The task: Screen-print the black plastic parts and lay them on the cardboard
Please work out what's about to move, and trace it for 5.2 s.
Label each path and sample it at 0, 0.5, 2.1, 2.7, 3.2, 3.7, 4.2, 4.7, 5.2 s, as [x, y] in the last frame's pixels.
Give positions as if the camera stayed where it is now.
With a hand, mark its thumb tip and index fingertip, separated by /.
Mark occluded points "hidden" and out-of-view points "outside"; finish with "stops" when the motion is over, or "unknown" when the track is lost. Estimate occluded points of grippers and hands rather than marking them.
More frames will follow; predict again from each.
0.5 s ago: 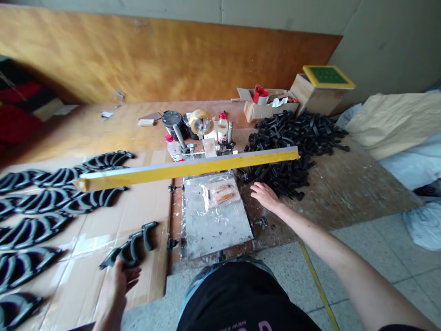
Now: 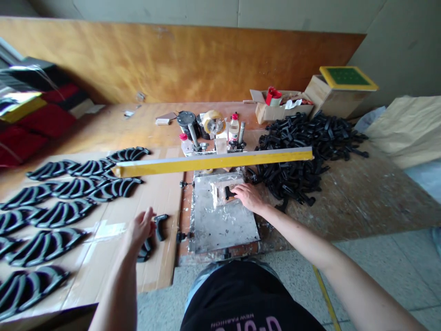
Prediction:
screen-printing frame with green mesh: [215, 161] [226, 206] [218, 166] [214, 165] [214, 165] [221, 203] [221, 209] [221, 210] [212, 177]
small wooden squeegee: [221, 145] [221, 145] [221, 145] [221, 145] [221, 145] [221, 145] [218, 187] [220, 193] [218, 152]
black plastic handle: [232, 193] hidden [226, 191] hidden hidden [118, 268] stops
black plastic handle: hidden hidden hidden [273, 186] [230, 192] hidden hidden hidden [110, 279]
left hand: [155, 199]/[159, 206] [174, 196]/[187, 195] [162, 170]/[178, 166] unknown
right hand: [236, 197]/[233, 193] [251, 174]/[247, 171] [237, 186]/[237, 180] [273, 186]/[268, 187] [234, 194]/[230, 192] [251, 172]/[246, 168] [226, 188]/[225, 190] [225, 196]/[222, 196] [252, 161]/[250, 161]

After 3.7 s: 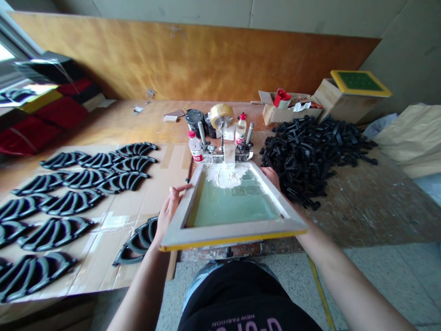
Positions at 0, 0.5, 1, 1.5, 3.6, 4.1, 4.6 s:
screen-printing frame with green mesh: [231, 200] [229, 208] [229, 209] [231, 174] [230, 209] [233, 191] [236, 204]
small wooden squeegee: [229, 154] [228, 184] [229, 191] [227, 151] [228, 162] [226, 153] [226, 153]
left hand: [176, 187]/[192, 188] [201, 211]/[199, 205] [200, 211]/[196, 203] [173, 167]/[187, 165] [201, 211]/[196, 204] [177, 180]/[191, 180] [183, 191]/[193, 193]
right hand: [257, 173]/[252, 168] [232, 187]/[230, 189] [231, 195]/[227, 195] [258, 161]/[257, 161] [228, 169]/[224, 156] unknown

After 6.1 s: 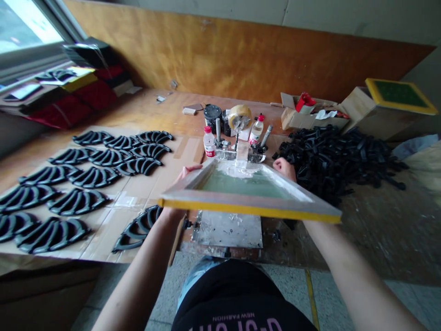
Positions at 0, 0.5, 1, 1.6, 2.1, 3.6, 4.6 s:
screen-printing frame with green mesh: [243, 187] [266, 160] [266, 160] [266, 160] [266, 160] [266, 160] [238, 207]
black plastic handle: hidden [225, 199] [121, 262] [109, 224] hidden hidden hidden
nested bunch of black plastic handles: [140, 228] [140, 228] [124, 227] [119, 212] [113, 210] [128, 185] [128, 185]
left hand: [187, 168]/[200, 168] [215, 210]/[223, 212] [119, 258]/[139, 258] [114, 226]/[121, 233] [144, 220]/[137, 213] [160, 203]/[151, 195] [195, 184]/[202, 185]
right hand: [272, 165]/[270, 164] [232, 201]/[231, 200] [152, 227]/[151, 224] [145, 215]/[147, 211] [144, 210]/[150, 209] [289, 211]/[282, 208] unknown

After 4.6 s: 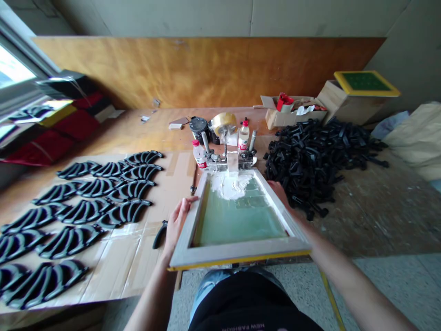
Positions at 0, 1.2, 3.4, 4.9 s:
screen-printing frame with green mesh: [238, 213] [237, 219] [236, 213] [242, 169]
left hand: [189, 200]/[197, 200] [198, 211]/[199, 205] [188, 204]/[198, 202] [179, 180]/[192, 175]

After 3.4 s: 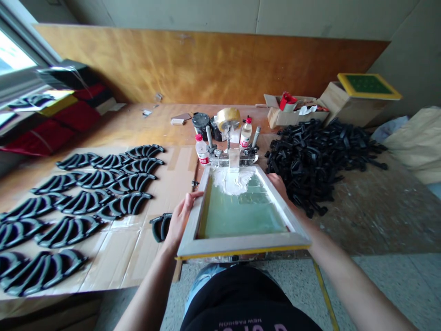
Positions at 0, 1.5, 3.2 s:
screen-printing frame with green mesh: [238, 208] [243, 164] [241, 208]
left hand: [192, 195]/[202, 194] [185, 170]/[197, 167] [189, 194]/[201, 195]

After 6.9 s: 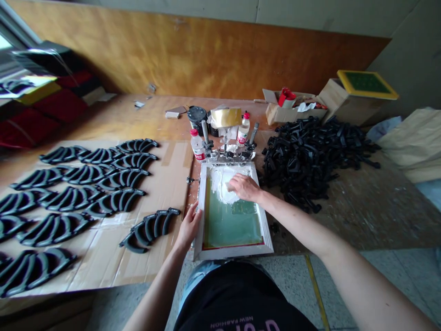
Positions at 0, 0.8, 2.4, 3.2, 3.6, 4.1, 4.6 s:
screen-printing frame with green mesh: [232, 209] [234, 211] [241, 162] [234, 207] [231, 209] [231, 209] [234, 205]
small wooden squeegee: [231, 186] [232, 160] [231, 152] [231, 152] [230, 173] [230, 194] [230, 157]
left hand: [202, 210]/[200, 203] [186, 196]/[195, 194] unknown
right hand: [234, 187]/[232, 188] [237, 159]/[234, 146] [267, 190]/[268, 189] [262, 174]/[259, 169] [230, 178]/[228, 177] [235, 194]/[231, 196] [247, 156]/[245, 148]

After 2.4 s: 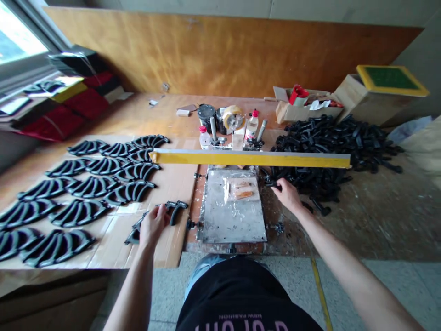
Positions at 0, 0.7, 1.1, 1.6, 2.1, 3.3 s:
screen-printing frame with green mesh: [248, 159] [239, 204] [237, 205] [236, 206] [239, 201] [263, 149]
small wooden squeegee: [238, 142] [238, 142] [236, 168] [235, 190] [237, 154] hidden
black plastic handle: [274, 185] hidden hidden hidden hidden [132, 239]
right hand: [274, 189]/[274, 188] [269, 173]/[265, 168] [236, 175]/[234, 173] [241, 190]/[236, 193] [255, 153]/[253, 145] [245, 191]/[244, 187]

